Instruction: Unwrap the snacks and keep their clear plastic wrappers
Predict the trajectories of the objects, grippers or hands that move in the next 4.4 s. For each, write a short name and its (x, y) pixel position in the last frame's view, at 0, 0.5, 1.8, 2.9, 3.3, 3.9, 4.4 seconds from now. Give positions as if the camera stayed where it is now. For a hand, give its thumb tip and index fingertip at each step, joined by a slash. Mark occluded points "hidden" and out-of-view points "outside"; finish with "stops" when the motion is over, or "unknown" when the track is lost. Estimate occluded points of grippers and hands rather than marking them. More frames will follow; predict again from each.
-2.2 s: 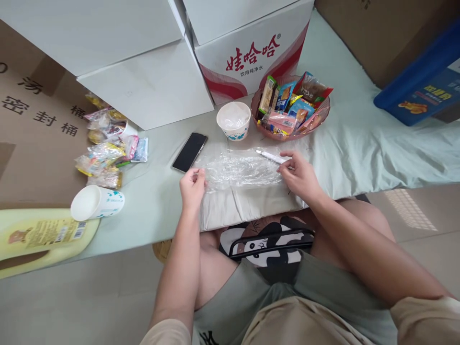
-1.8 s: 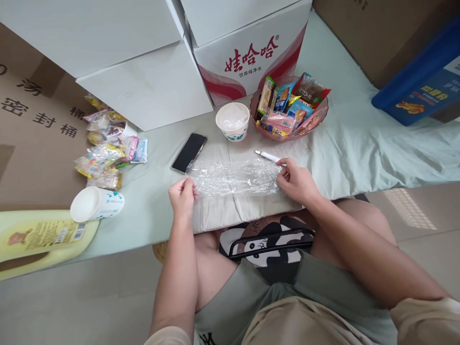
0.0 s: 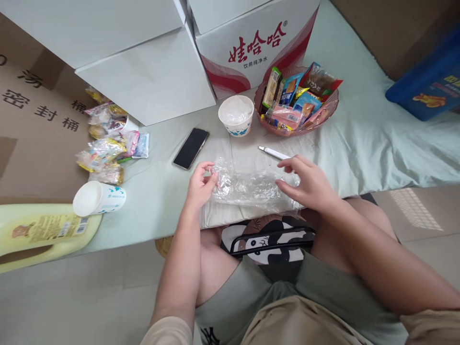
clear plastic wrapper: (248, 187) (253, 202) (257, 219) (256, 192) (246, 190) (244, 182) (236, 178)
left hand: (219, 174)/(213, 166) (238, 185)/(234, 174) (232, 182)/(222, 181) (232, 163)/(230, 166) (224, 162)/(216, 169) (221, 169)/(223, 159) (240, 177)/(238, 184)
right hand: (277, 180)/(277, 169) (248, 204)/(234, 180) (245, 205)/(233, 185) (259, 182)/(262, 182) (257, 187)/(258, 181) (259, 181)/(261, 177) (255, 181)/(250, 167)

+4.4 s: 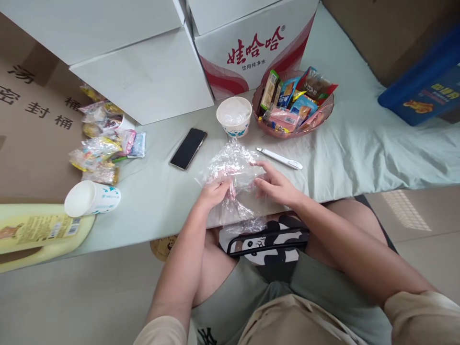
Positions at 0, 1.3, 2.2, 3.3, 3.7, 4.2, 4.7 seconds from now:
clear plastic wrapper: (234, 179) (247, 172) (245, 183) (252, 179) (252, 180) (246, 171) (230, 107)
left hand: (237, 179)/(235, 185) (238, 176)/(236, 174) (224, 174)/(227, 179) (252, 176)/(249, 171) (242, 169)/(237, 179) (240, 179)/(235, 176) (227, 107)/(219, 108)
right hand: (252, 182)/(247, 168) (262, 164)/(256, 163) (266, 162)/(264, 176) (254, 174)/(254, 171) (260, 172)/(259, 169) (253, 177)/(254, 179) (254, 183)/(247, 177)

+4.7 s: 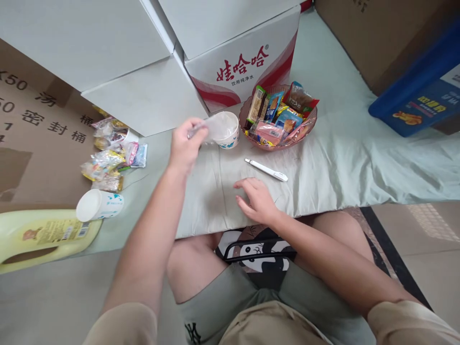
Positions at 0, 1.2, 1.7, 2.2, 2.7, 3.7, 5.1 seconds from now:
clear plastic wrapper: (211, 128) (217, 119) (363, 27) (370, 82) (385, 80) hidden hidden
white paper cup with teal print: (226, 131) (218, 125) (345, 42) (355, 92) (300, 19) stops
white paper cup with teal print: (100, 206) (100, 206) (100, 206) (100, 206) (100, 206) (100, 206) (206, 131)
left hand: (210, 127)/(204, 127) (219, 140)/(220, 136) (319, 58)/(326, 63) (338, 93)/(345, 100) (347, 101)/(349, 99) (231, 202)/(226, 213) (211, 148)/(215, 144)
right hand: (238, 196)/(232, 190) (237, 197)/(228, 188) (247, 193)/(239, 183) (252, 186)/(247, 182) (274, 178)/(266, 171) (316, 118)/(324, 105) (324, 170)/(323, 158)

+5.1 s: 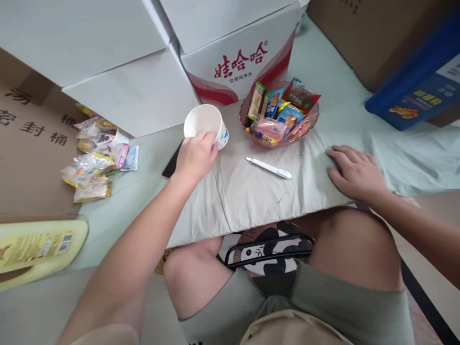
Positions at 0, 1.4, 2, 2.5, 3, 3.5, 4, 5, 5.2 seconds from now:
white paper cup with teal print: (206, 127) (224, 123) stops
white utility knife: (270, 168) (270, 168) (270, 168) (266, 158) (268, 160) (243, 171) (252, 171) (260, 179) (260, 179)
yellow snack packet: (94, 190) (75, 205) (206, 167) (218, 179) (238, 173) (227, 169) (207, 165) (235, 174) (238, 176)
clear plastic wrapper: (91, 190) (79, 202) (211, 167) (220, 179) (240, 173) (229, 168) (206, 163) (236, 173) (239, 176)
left hand: (213, 146)/(216, 142) (84, 208)/(62, 216) (192, 175)/(211, 164) (206, 181)/(230, 181) (235, 176)/(232, 169) (239, 176)/(222, 162) (217, 169)/(196, 158) (208, 182)/(203, 170) (210, 190)/(208, 173)
right hand: (329, 165)/(326, 154) (329, 169)/(325, 154) (278, 173)/(279, 164) (267, 161)/(267, 171) (249, 177)/(257, 174) (253, 177)/(253, 186) (259, 176)/(259, 183) (274, 169)/(266, 172) (276, 172)/(266, 166)

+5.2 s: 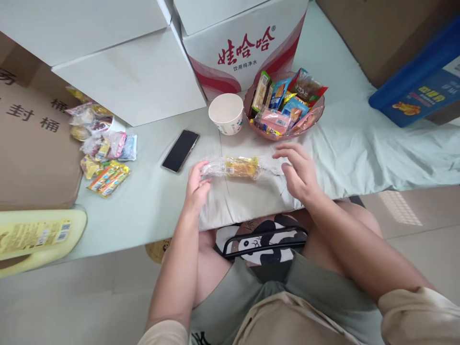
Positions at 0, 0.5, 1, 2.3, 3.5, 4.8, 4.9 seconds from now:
yellow snack packet: (241, 168) (238, 177) (232, 182) (296, 121) (298, 111) stops
clear plastic wrapper: (242, 168) (240, 176) (237, 191) (247, 192) (242, 196) (238, 171) (237, 169)
left hand: (211, 182)/(209, 164) (211, 173)/(213, 169) (198, 178)/(199, 173) (215, 167)/(215, 170) (220, 180)/(215, 170) (202, 189)/(200, 183) (199, 185)/(196, 183)
right hand: (279, 164)/(269, 159) (275, 169)/(269, 173) (272, 195)/(268, 199) (297, 137)/(293, 116) (264, 172)/(265, 149) (279, 171)/(278, 171) (282, 163)/(284, 159)

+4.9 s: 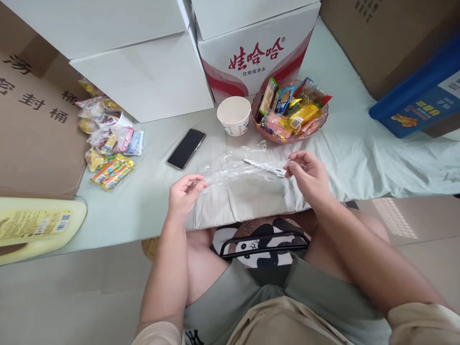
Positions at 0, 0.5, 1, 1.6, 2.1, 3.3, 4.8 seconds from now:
clear plastic wrapper: (243, 168) (238, 179) (236, 178) (237, 183) (244, 204) (249, 168) (241, 179)
left hand: (205, 182)/(202, 180) (194, 166)/(196, 174) (196, 172)/(196, 177) (205, 172)/(202, 167) (225, 178)/(223, 170) (233, 178)/(231, 176) (237, 176)/(235, 171)
right hand: (287, 164)/(289, 160) (281, 157)/(282, 163) (270, 170)/(277, 157) (274, 185)/(263, 165) (251, 197)/(245, 174) (258, 174)/(258, 180) (250, 180)/(249, 178)

